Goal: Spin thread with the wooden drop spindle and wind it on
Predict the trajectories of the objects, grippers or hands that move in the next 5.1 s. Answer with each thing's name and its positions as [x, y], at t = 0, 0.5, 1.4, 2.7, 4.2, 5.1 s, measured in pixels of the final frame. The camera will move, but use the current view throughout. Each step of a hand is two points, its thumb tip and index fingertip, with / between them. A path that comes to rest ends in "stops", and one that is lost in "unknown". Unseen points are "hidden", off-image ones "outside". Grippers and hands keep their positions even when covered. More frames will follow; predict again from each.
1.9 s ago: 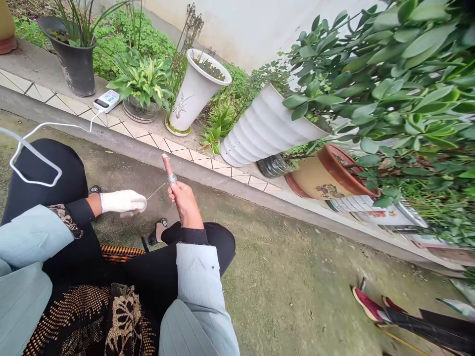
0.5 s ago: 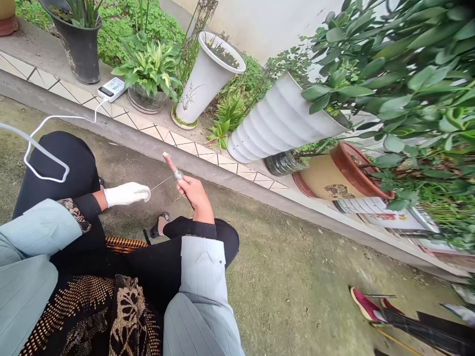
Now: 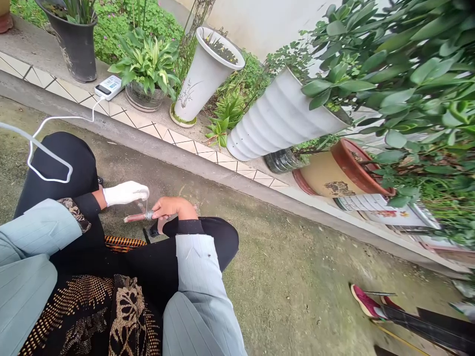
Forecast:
wooden stick wound with thread: [147, 216] [164, 185] [172, 175] [166, 178] [176, 173] [171, 179]
curved wooden drop spindle: hidden [140, 205] [130, 221] [132, 223] [131, 223] [127, 216]
left hand: [147, 196]/[144, 200] [149, 198]/[145, 203] [146, 204]/[140, 210] [147, 200]/[141, 206] [148, 200]/[144, 206] [146, 193]/[141, 198]
right hand: [154, 218]/[158, 220] [166, 190]/[168, 194] [172, 181]/[173, 186] [164, 184]/[164, 189] [172, 178]/[171, 182] [170, 185]/[171, 188]

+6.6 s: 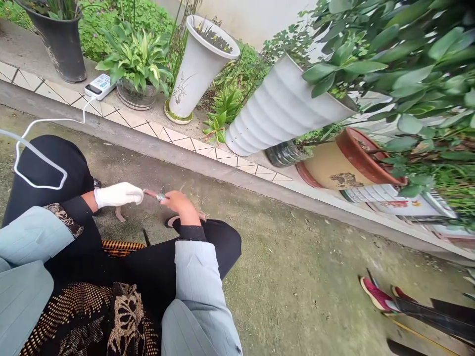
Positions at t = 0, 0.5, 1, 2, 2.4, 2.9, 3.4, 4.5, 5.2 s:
wooden stick wound with thread: [160, 197] [170, 179] [140, 224] [170, 177] [149, 209] [173, 173] [141, 209] [154, 199] [156, 191]
curved wooden drop spindle: [120, 214] [116, 215] [117, 214] [119, 214] [117, 214] [122, 213] [130, 199] [127, 184] [127, 184]
left hand: [142, 199]/[137, 205] [141, 203]/[137, 208] [141, 199]/[138, 204] [142, 198]/[138, 203] [139, 198]/[136, 203] [143, 201]/[139, 209] [138, 185]/[135, 191] [143, 210]/[138, 215] [144, 208]/[138, 213]
right hand: [161, 204]/[164, 205] [170, 185]/[171, 189] [148, 225]/[149, 225] [167, 181]/[167, 186] [153, 213]/[155, 214] [168, 179]/[166, 184] [147, 213]/[149, 213] [155, 203]/[158, 204] [158, 198]/[160, 201]

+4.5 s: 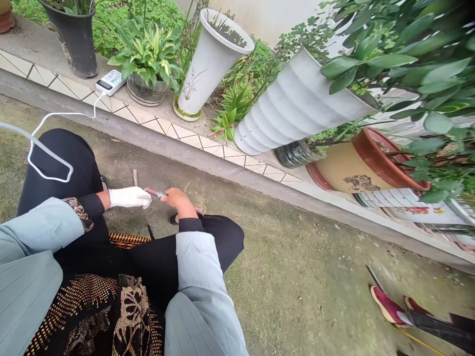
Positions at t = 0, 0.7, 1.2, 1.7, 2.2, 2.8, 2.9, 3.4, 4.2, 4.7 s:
wooden stick wound with thread: [160, 195] [162, 188] [157, 186] [149, 210] [168, 176] [160, 180] [160, 180] [147, 212] [152, 210] [173, 177]
curved wooden drop spindle: [135, 178] [135, 178] [135, 178] [135, 178] [135, 178] [135, 178] [137, 200] [133, 206] stops
left hand: [150, 205]/[144, 210] [151, 203]/[145, 208] [149, 191]/[145, 197] [147, 193]/[142, 198] [153, 200]/[148, 206] [150, 192]/[147, 197] [151, 196]/[148, 202] [148, 199]/[141, 203] [148, 193]/[145, 197] unknown
right hand: [161, 199]/[164, 201] [164, 195]/[166, 197] [160, 193]/[161, 196] [153, 215]/[157, 215] [165, 183]/[166, 187] [160, 188]/[163, 192] [161, 185]/[164, 189] [154, 215]/[156, 215] [155, 215]/[159, 214] [170, 181]/[170, 186]

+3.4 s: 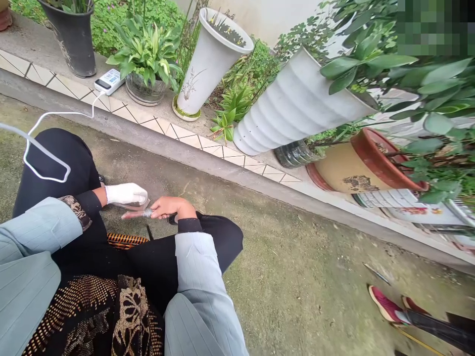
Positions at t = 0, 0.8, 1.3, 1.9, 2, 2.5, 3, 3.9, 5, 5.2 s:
wooden stick wound with thread: [145, 213] [151, 210] [172, 177] [148, 195] [160, 178] [146, 207] [167, 181] [152, 209] [156, 186] [180, 171]
curved wooden drop spindle: [132, 207] [129, 210] [130, 209] [131, 207] [131, 206] [136, 216] [126, 213] stops
right hand: [153, 215]/[155, 215] [154, 215]/[158, 214] [169, 181]/[170, 186] [152, 201]/[155, 203] [159, 185]/[161, 189] [153, 211]/[156, 212] [166, 189]/[169, 193] [157, 213]/[161, 214] [159, 195]/[158, 196] [176, 175]/[176, 181]

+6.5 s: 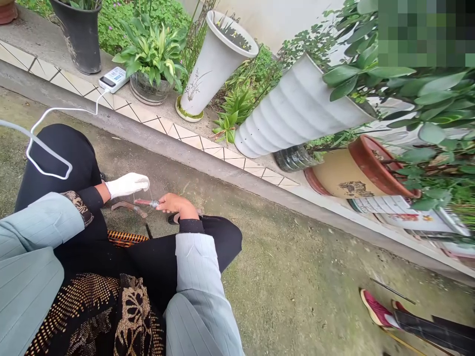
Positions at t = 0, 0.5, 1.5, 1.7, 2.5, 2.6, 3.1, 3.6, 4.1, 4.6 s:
wooden stick wound with thread: [153, 204] [153, 193] [166, 177] [163, 183] [154, 211] [148, 216] [161, 195] [163, 181] [152, 208] [181, 171]
curved wooden drop spindle: [129, 206] [135, 203] [140, 204] [140, 204] [151, 204] [152, 203] [146, 206] [135, 210] [126, 209] [128, 204]
left hand: [148, 186]/[145, 191] [150, 186]/[146, 190] [151, 197]/[147, 199] [150, 196]/[145, 200] [148, 204]/[143, 207] [150, 203]/[145, 205] [150, 202]/[144, 205] [152, 190]/[148, 196] [148, 190]/[145, 194] [151, 193]/[148, 198]
right hand: [157, 210]/[161, 211] [158, 201]/[158, 202] [164, 187]/[166, 191] [165, 189]/[167, 194] [157, 214]/[164, 216] [154, 219]/[161, 220] [163, 200]/[167, 203] [165, 189]/[166, 194] [158, 213]/[162, 215] [175, 177]/[174, 182]

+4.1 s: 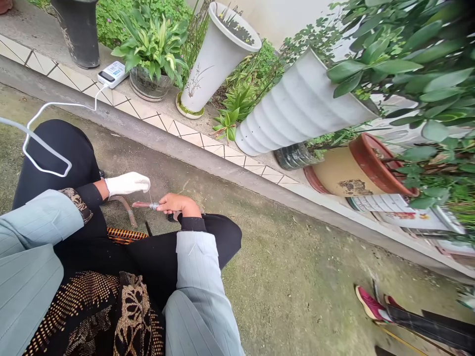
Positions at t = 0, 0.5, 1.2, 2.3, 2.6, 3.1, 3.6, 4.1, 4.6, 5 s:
wooden stick wound with thread: [152, 206] [181, 168] [166, 176] [169, 180] [148, 209] [166, 180] [172, 176] [164, 190] [188, 167] [168, 187]
curved wooden drop spindle: [126, 206] [128, 201] [119, 199] [126, 203] [131, 195] [127, 203] [129, 197] [125, 200] stops
left hand: [148, 187]/[145, 191] [151, 190]/[148, 195] [150, 185]/[147, 190] [151, 196]/[147, 201] [149, 186]/[144, 190] [152, 195]/[146, 202] [151, 187]/[149, 194] [149, 195]/[145, 200] [150, 186]/[147, 192] [148, 191]/[144, 196]
right hand: [158, 211]/[162, 212] [175, 174]/[174, 179] [168, 182]/[169, 187] [168, 187]/[170, 191] [155, 214]/[159, 215] [167, 187]/[169, 190] [170, 184]/[170, 188] [165, 197]/[169, 200] [184, 171]/[182, 175] [169, 195]/[171, 197]

